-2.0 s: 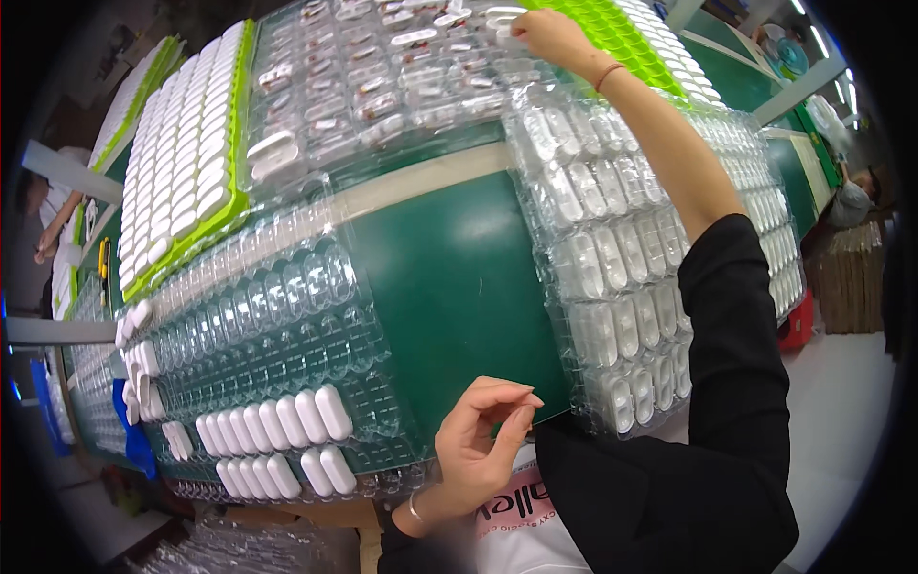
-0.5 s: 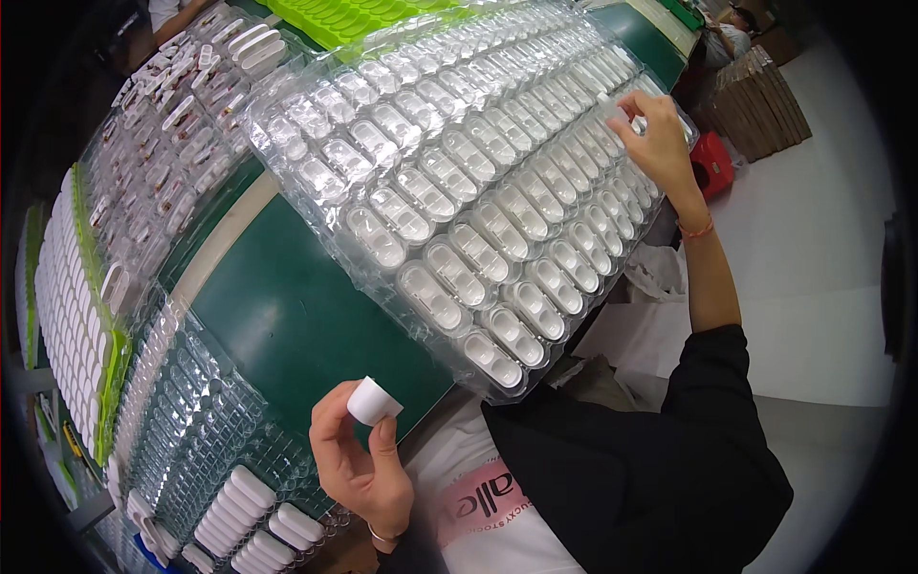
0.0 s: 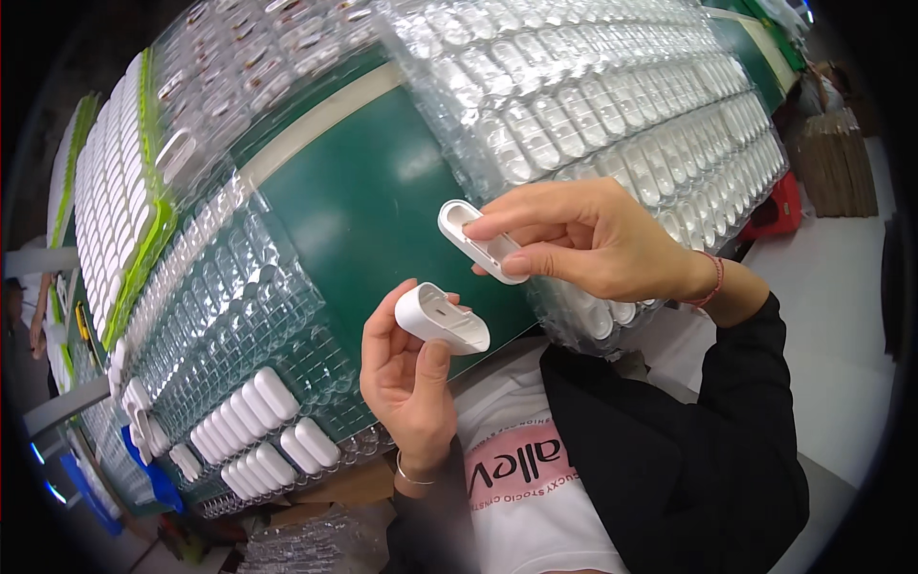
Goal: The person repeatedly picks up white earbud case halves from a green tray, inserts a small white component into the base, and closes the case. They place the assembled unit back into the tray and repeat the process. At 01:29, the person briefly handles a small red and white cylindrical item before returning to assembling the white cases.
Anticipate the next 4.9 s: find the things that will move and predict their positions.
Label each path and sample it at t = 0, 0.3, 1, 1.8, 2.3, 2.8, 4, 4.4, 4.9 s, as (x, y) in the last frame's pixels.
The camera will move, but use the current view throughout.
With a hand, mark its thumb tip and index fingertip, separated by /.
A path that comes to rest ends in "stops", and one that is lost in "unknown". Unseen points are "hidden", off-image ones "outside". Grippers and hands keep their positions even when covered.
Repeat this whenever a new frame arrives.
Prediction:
white earbud case base: (440, 320) (426, 322) (438, 310) (458, 299) (467, 303) (460, 318) hidden hidden outside
white earbud case lid: (480, 241) (459, 267) (459, 267) (470, 263) (476, 265) (454, 282) hidden hidden outside
white earbud case base: (275, 393) (275, 393) (275, 393) (275, 393) (275, 393) (275, 393) (275, 393) (257, 395) (457, 310)
left hand: (440, 340)/(401, 282) (430, 342)/(388, 287) (442, 329)/(398, 282) (457, 320)/(424, 265) (477, 328)/(435, 270) (464, 345)/(431, 294) (292, 418)/(267, 415) (268, 400)/(232, 390) (459, 329)/(402, 268)
right hand: (517, 276)/(478, 232) (503, 295)/(466, 262) (500, 290)/(469, 267) (498, 278)/(488, 268) (522, 272)/(492, 273) (501, 279)/(477, 278) outside (665, 20)/(660, 24) (700, 69)/(703, 69)

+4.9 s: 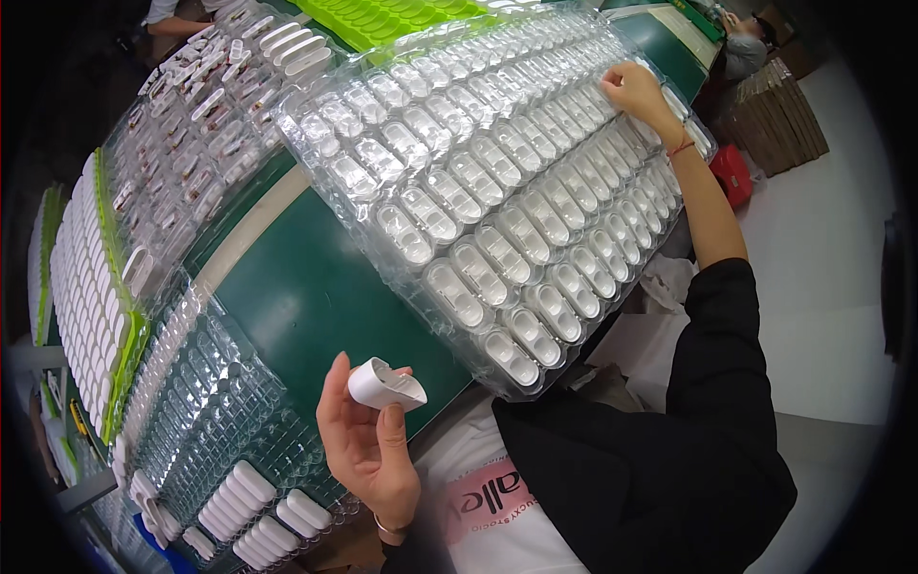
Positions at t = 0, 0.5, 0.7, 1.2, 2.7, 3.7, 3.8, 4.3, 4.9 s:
white earbud case base: (386, 386) (375, 376) (367, 386) (366, 389) (377, 387) (390, 395) (384, 393) (351, 402) (318, 68)
white earbud case lid: (608, 82) (406, 295) (382, 347) (373, 357) (372, 355) (382, 361) (375, 361) (337, 367) (307, 60)
left hand: (391, 401)/(335, 357) (370, 396)/(340, 349) (360, 408)/(329, 360) (361, 410)/(323, 368) (372, 409)/(334, 368) (396, 416)/(355, 375) (392, 414)/(351, 376) (370, 412)/(331, 389) (332, 477)/(310, 471)
right hand: (604, 81)/(608, 80) (420, 285)/(407, 287) (398, 347)/(381, 341) (407, 367)/(358, 349) (401, 363)/(367, 354) (407, 366)/(383, 367) (398, 370)/(377, 363) (389, 414)/(363, 398) (339, 59)/(334, 54)

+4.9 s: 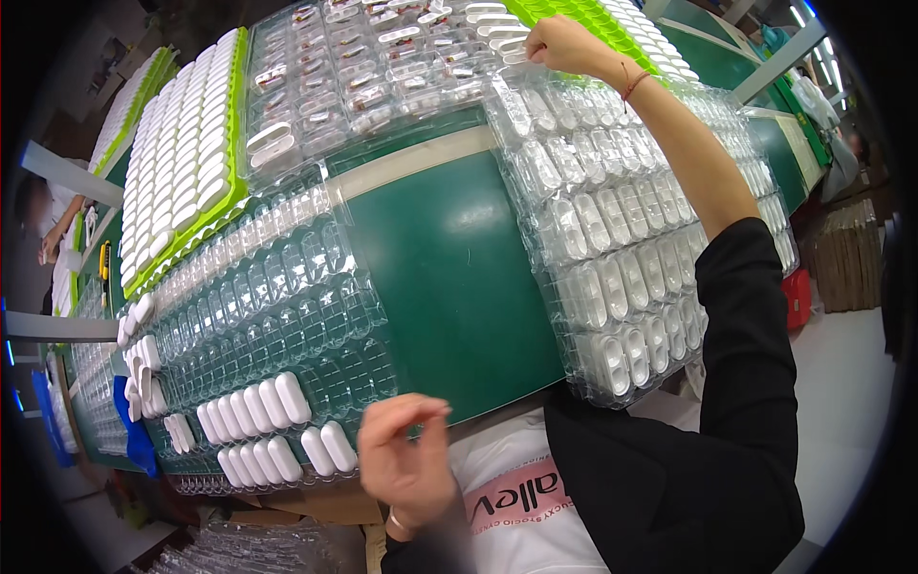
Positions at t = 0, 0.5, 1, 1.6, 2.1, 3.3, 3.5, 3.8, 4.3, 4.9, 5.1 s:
white earbud case base: (293, 397) (290, 394) (290, 383) (494, 342) (485, 344) (514, 351) (514, 348) (501, 344) (470, 50) (442, 22) (448, 27)
white earbud case lid: hidden hidden (745, 178) (629, 223) (542, 305) (539, 316) (536, 315) (520, 307) (468, 29) (437, 10) (441, 15)
left hand: (417, 416)/(402, 402) (305, 411)/(281, 399) (294, 403)/(266, 383) (497, 364)/(466, 311) (483, 363)/(448, 314) (514, 374)/(477, 325) (509, 369)/(476, 327) (496, 363)/(465, 329) (480, 386)/(468, 355) (462, 373)/(459, 359) (415, 388)/(411, 376)
right hand: (537, 56)/(533, 49) (690, 96)/(689, 97) (740, 177)/(743, 173) (626, 219)/(610, 206) (536, 320)/(517, 297) (545, 325)/(532, 326) (541, 322)/(527, 323) (532, 339)/(521, 323) (493, 55)/(478, 44) (463, 21)/(455, 20) (464, 18)/(458, 16)

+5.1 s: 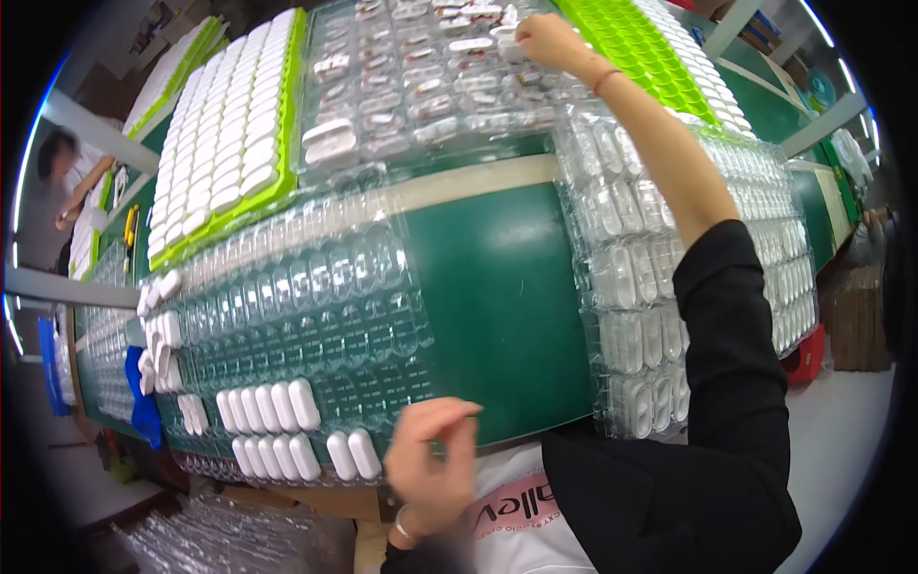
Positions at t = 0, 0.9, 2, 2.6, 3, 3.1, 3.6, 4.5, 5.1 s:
white earbud case base: (304, 403) (492, 407) (538, 396) (530, 399) (535, 398) (534, 398) (540, 388) (555, 411) (533, 389)
white earbud case lid: hidden (785, 233) (613, 333) (574, 365) (576, 366) (575, 366) (572, 366) (570, 380) (545, 355)
left hand: (453, 420)/(453, 410) (489, 423)/(467, 389) (534, 416)/(514, 370) (530, 415)/(500, 366) (536, 414)/(499, 371) (534, 414)/(500, 371) (532, 404)/(512, 360) (557, 427)/(526, 392) (536, 404)/(509, 370)
right hand: (527, 40)/(520, 36) (775, 226)/(777, 223) (610, 328)/(598, 315) (571, 388)/(558, 357) (571, 389)/(560, 361) (574, 387)/(562, 361) (571, 373)/(562, 363) (589, 379)/(573, 384) (563, 388)/(548, 378)

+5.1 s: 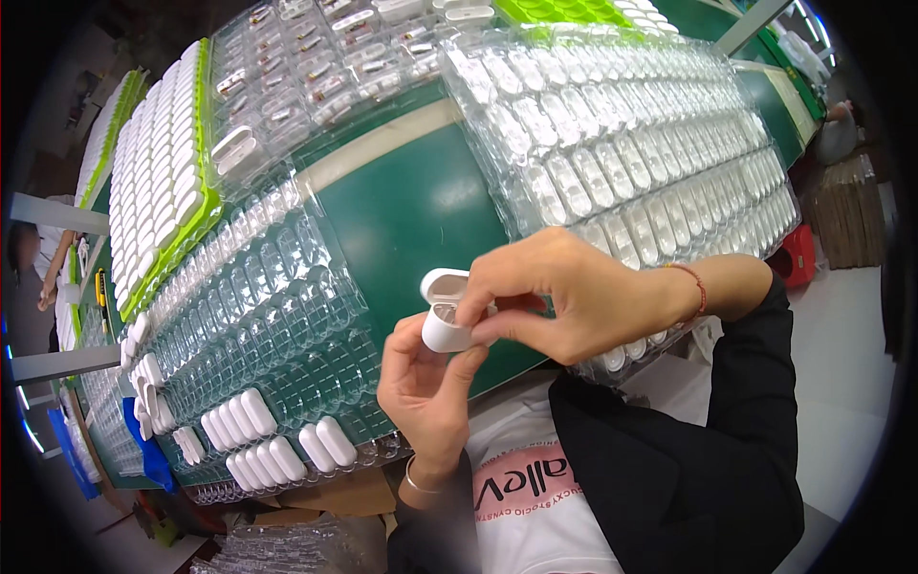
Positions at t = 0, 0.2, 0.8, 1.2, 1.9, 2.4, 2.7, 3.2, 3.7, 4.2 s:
white earbud case base: (452, 329) (428, 54) hidden hidden (494, 12) hidden hidden hidden hidden hidden
white earbud case lid: (449, 286) (423, 29) hidden hidden (492, 0) hidden hidden hidden hidden hidden
white earbud case base: (336, 441) (336, 441) (336, 441) (334, 438) (382, 376) (461, 323) (450, 319) (450, 325) (455, 335) (455, 333)
white earbud case lid: hidden hidden hidden hidden (750, 125) (544, 199) (486, 282) (476, 285) (484, 295) (482, 292)
left hand: (474, 348)/(435, 316) (452, 358)/(415, 322) (303, 445)/(286, 439) (336, 448)/(308, 438) (365, 400)/(349, 372) (461, 342)/(429, 291) (446, 339)/(420, 289) (447, 346)/(417, 299) (459, 355)/(422, 304) (456, 354)/(420, 304)
right hand: (490, 322)/(464, 312) (462, 67)/(453, 58) (504, 12)/(505, 3) (611, 135)/(609, 127) (744, 123)/(746, 120) (567, 210)/(542, 184) (503, 291)/(483, 278) (501, 309)/(474, 287) (503, 323)/(482, 297) (501, 317)/(482, 298)

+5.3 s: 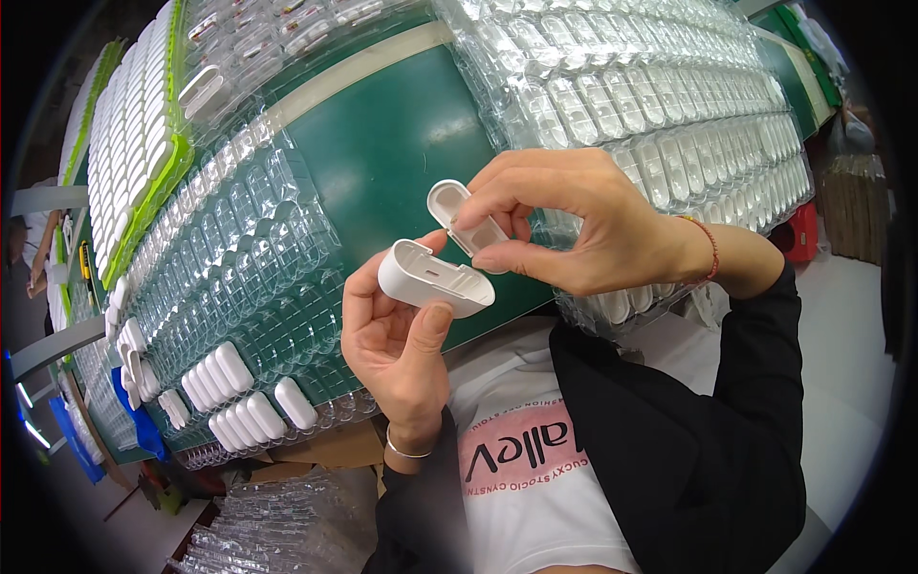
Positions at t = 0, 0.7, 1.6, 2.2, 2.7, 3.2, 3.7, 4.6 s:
white earbud case base: (435, 278) (454, 269) (417, 253) outside outside outside stops
white earbud case lid: (468, 224) (464, 224) (419, 203) outside outside outside stops
white earbud case base: (296, 403) (296, 403) (296, 403) (296, 403) (293, 401) (408, 304) (454, 284) (451, 278)
white earbud case lid: hidden hidden hidden hidden hidden hidden (767, 89) (626, 45)
left hand: (440, 304)/(396, 243) (465, 296)/(418, 239) (428, 282)/(397, 244) (390, 347)/(377, 331) (301, 400)/(267, 391) (410, 318)/(384, 287) (462, 292)/(436, 261) (462, 294)/(416, 248)
right hand: (492, 256)/(475, 228) (504, 246)/(479, 236) (465, 267)/(428, 242) outside outside (764, 70)/(765, 69) (764, 87)/(767, 88) (626, 66)/(623, 56)

